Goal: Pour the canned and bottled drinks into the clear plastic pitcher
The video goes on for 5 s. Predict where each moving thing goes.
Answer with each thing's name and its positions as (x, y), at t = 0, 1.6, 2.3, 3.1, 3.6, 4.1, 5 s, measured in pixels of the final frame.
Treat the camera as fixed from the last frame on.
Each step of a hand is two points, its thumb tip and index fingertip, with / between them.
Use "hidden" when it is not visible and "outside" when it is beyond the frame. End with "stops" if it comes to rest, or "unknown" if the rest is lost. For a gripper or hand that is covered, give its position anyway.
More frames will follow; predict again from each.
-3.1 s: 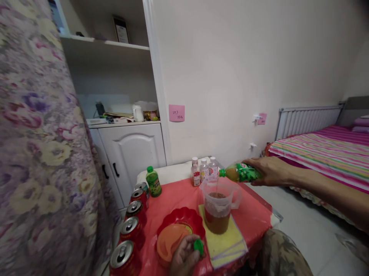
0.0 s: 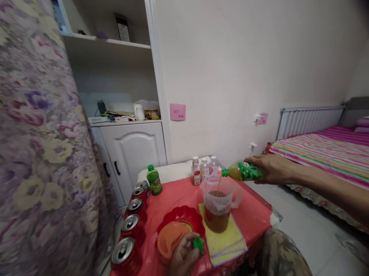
green plastic tea bottle: (246, 171) hidden (240, 169) (237, 164) (235, 160) (229, 161) (236, 160)

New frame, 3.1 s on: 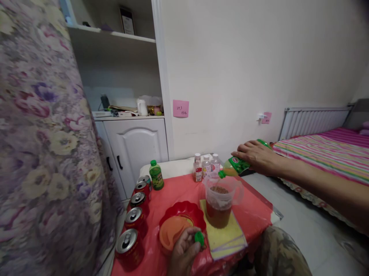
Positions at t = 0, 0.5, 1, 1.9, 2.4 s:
green plastic tea bottle: (240, 162) (239, 157) (233, 158) (239, 158) (242, 158)
right hand: (248, 163)/(235, 158) (241, 157)/(230, 157) (232, 160)/(222, 159) (239, 159)/(228, 158) (242, 157)/(231, 157)

